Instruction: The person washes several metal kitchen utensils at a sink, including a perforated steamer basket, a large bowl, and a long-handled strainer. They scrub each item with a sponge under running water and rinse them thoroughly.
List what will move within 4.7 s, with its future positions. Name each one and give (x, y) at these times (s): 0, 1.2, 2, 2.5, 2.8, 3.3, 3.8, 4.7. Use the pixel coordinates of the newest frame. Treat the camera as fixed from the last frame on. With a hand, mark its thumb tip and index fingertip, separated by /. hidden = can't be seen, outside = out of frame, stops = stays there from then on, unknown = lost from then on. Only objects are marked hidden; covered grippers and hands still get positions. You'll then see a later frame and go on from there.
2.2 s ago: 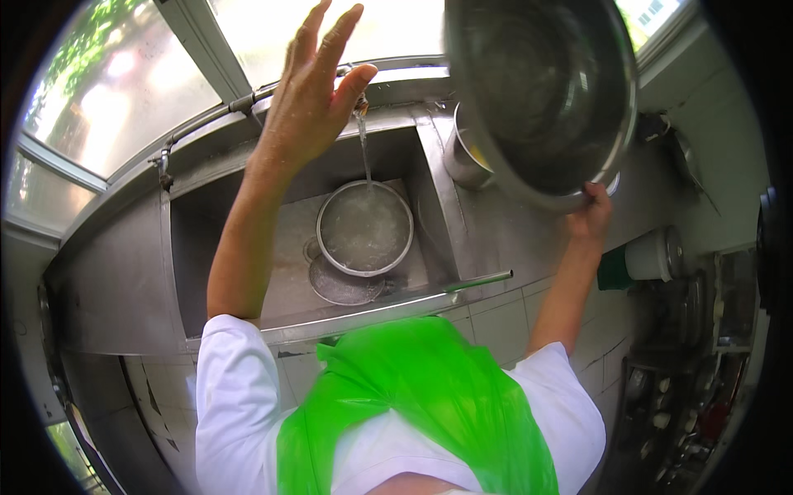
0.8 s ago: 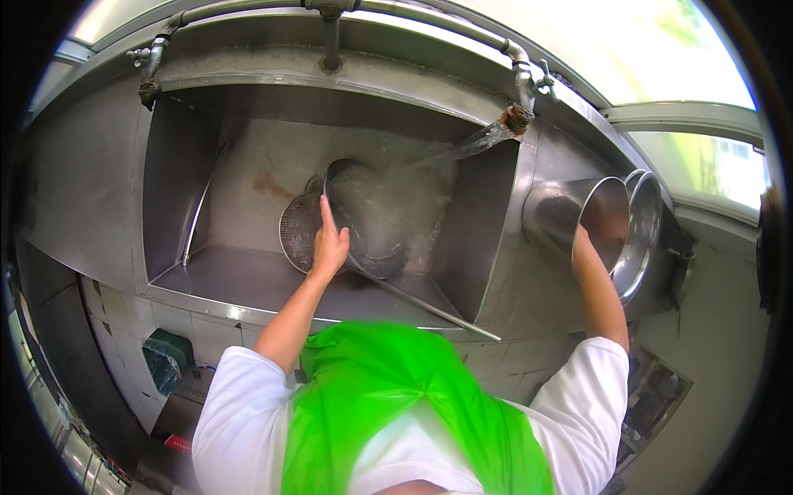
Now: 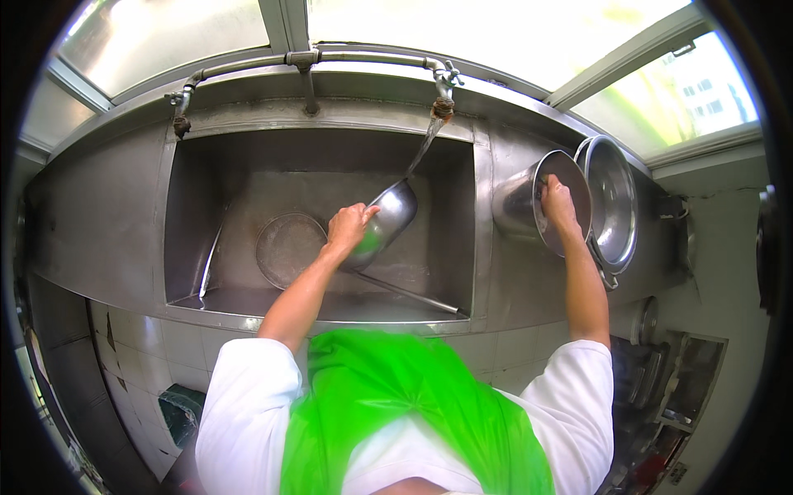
steel mixing bowl: (380, 225) (308, 202) (360, 231) (356, 259) (367, 278) (348, 272) (358, 293) (359, 272)
yellow sponge: hidden (328, 249) (401, 164) hidden hidden hidden hidden hidden
left hand: (377, 211)/(359, 221) (255, 199)/(286, 189) (338, 234)/(338, 231) (351, 244)/(330, 239) (342, 256)/(331, 253) (306, 257)/(300, 258) (323, 281)/(319, 279) (332, 288)/(331, 284)
right hand: (549, 183)/(551, 180) (340, 267)/(335, 236) (390, 177)/(384, 167) (377, 271)/(370, 252) (378, 278)/(376, 271) (391, 282)/(398, 276) (375, 297)/(379, 284) (394, 296)/(397, 290)

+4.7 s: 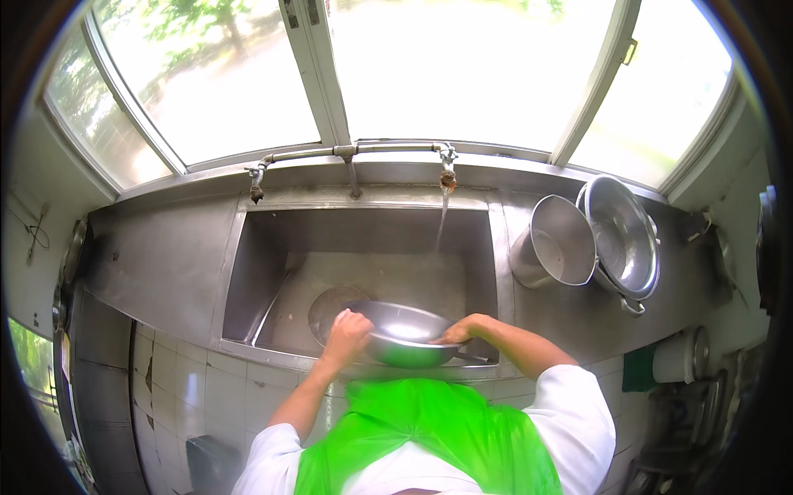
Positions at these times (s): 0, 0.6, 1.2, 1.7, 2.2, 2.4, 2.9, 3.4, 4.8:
steel mixing bowl: (400, 333) (423, 341) (432, 333) (412, 276) (418, 264) (415, 267) (414, 267) (418, 264) (428, 262)
yellow sponge: hidden hidden hidden (562, 264) (543, 258) stops
left hand: (372, 334)/(371, 330) (401, 317)/(394, 308) (398, 302)/(386, 296) (388, 260)/(380, 265) (411, 248)/(413, 240) (411, 257)/(415, 242) (423, 246)/(412, 223) (421, 249)/(419, 235) (430, 255)/(430, 241)
right hand: (428, 349)/(433, 348) (422, 359)/(422, 353) (450, 286)/(415, 317) (524, 207)/(524, 211) (407, 242)/(413, 241) (406, 239)/(413, 241) (417, 239)/(418, 245) (416, 232)/(420, 241) (431, 219)/(430, 229)

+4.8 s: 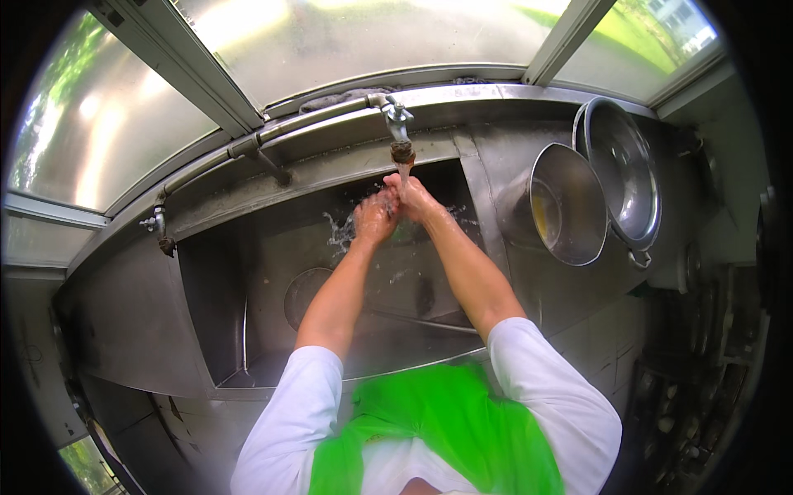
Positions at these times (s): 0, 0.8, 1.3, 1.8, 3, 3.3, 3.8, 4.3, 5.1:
steel mixing bowl: (396, 229) (367, 220) (399, 219) (330, 265) (637, 144) (659, 171) (625, 175) stops
long-handled perforated strainer: (312, 298) (312, 298) (312, 298) (312, 298) (312, 298) (312, 298) (312, 298) (352, 301) (401, 235)
left hand: (396, 217)/(392, 199) (357, 208)/(349, 214) (382, 210)/(374, 208) (253, 280)/(273, 278) (421, 250)/(391, 194) (327, 272)/(322, 267) (407, 328)/(412, 307) (359, 247)/(356, 270) (245, 278)/(273, 285)
right hand: (387, 178)/(388, 191) (387, 178)/(388, 182) (383, 182)/(380, 182) (400, 220)/(398, 219) (637, 241)/(634, 233) (658, 214)/(654, 210) (605, 265)/(596, 273) (434, 190)/(425, 194) (402, 179)/(394, 183)

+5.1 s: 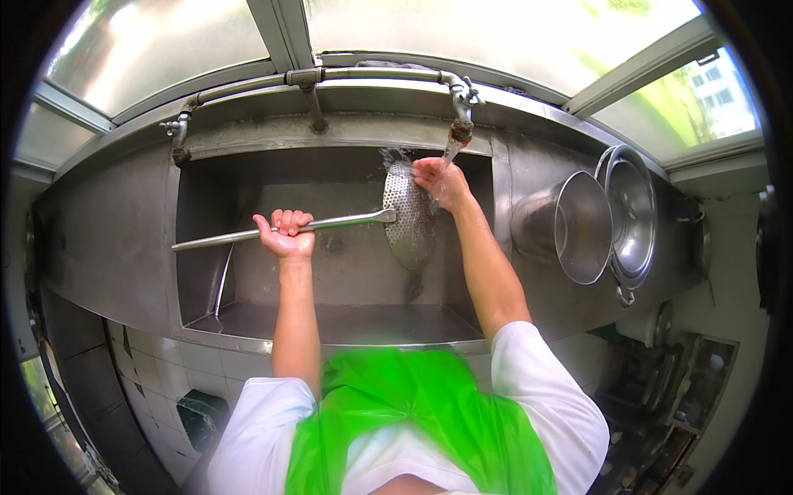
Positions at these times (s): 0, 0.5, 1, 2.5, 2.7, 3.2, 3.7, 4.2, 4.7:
long-handled perforated strainer: (408, 215) (406, 237) (395, 247) (386, 209) (393, 205) (407, 201) (381, 175) (375, 167) (416, 155)
left hand: (249, 214)/(277, 228) (398, 164)/(397, 175) (317, 123)/(319, 146) (339, 191)/(369, 186) (366, 193)/(388, 188) (390, 191)/(402, 187) (326, 194)/(366, 178) (310, 191)/(351, 166) (365, 155)/(395, 150)
right hand: (431, 160)/(422, 161) (413, 143)/(397, 135) (428, 146)/(420, 153) (403, 165)/(409, 148) (401, 174)/(403, 147) (430, 154)/(438, 138) (440, 169)/(445, 159) (392, 225)/(415, 195) (449, 166)/(471, 151)

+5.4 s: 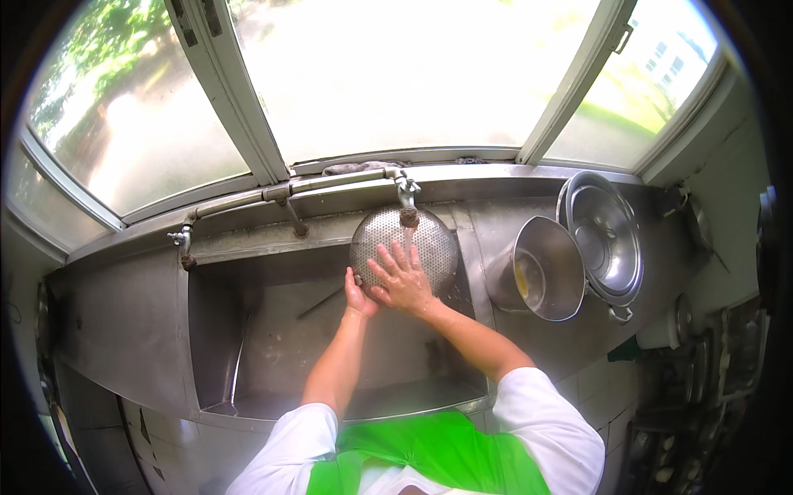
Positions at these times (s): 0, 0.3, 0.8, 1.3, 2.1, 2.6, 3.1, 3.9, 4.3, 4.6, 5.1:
long-handled perforated strainer: (403, 254) (404, 261) (361, 301) (393, 302) (360, 291) (400, 287) (425, 278) (372, 294) (350, 330) (355, 339) (380, 331)
yellow sponge: (522, 282) (522, 282) (522, 282) (522, 282) (522, 282) (522, 282) (522, 282) (522, 282) (469, 298) (428, 309) (357, 325)
left hand: (348, 267)/(371, 257) (349, 270)/(375, 259) (301, 313)/(326, 301) (353, 281)/(380, 281) (297, 305)/(328, 290) (367, 277)/(387, 273) (382, 246)/(403, 249) (328, 291)/(345, 282) (311, 328)/(326, 315) (326, 337)/(337, 321) (346, 322)/(368, 313)
right hand: (377, 282)/(376, 254) (388, 248)/(404, 224) (379, 252)/(381, 246) (365, 280)/(365, 263) (393, 242)/(386, 250) (419, 229)/(411, 236) (384, 278)/(380, 264) (382, 296)/(383, 283) (519, 264)/(522, 260) (513, 264)/(513, 260) (365, 329)/(363, 307)

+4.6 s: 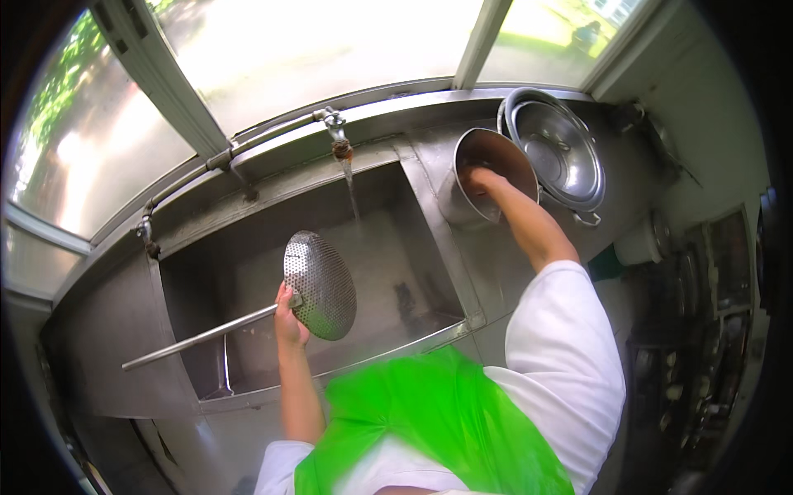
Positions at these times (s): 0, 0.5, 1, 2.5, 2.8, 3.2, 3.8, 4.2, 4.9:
long-handled perforated strainer: (320, 285) (340, 269) (326, 280) (311, 257) (303, 259) (312, 266) (314, 275) (333, 302) (332, 293)
yellow sponge: (385, 234) (316, 265) (329, 204) (293, 271) (351, 230) (348, 222) (359, 207) (356, 341) (349, 249)
left hand: (291, 288)/(300, 271) (304, 266)/(326, 254) (286, 288)/(298, 274) (270, 268)/(296, 252) (250, 283)/(269, 263) (259, 284)/(278, 268) (258, 316)/(281, 303) (254, 289)/(260, 292) (250, 280)/(273, 300)
right hand: (467, 187)/(467, 185) (324, 268)/(317, 247) (329, 208)/(325, 207) (291, 281)/(294, 261) (346, 236)/(349, 223) (343, 228)/(344, 218) (348, 211)/(347, 208) (349, 342)/(353, 335) (352, 256)/(346, 245)

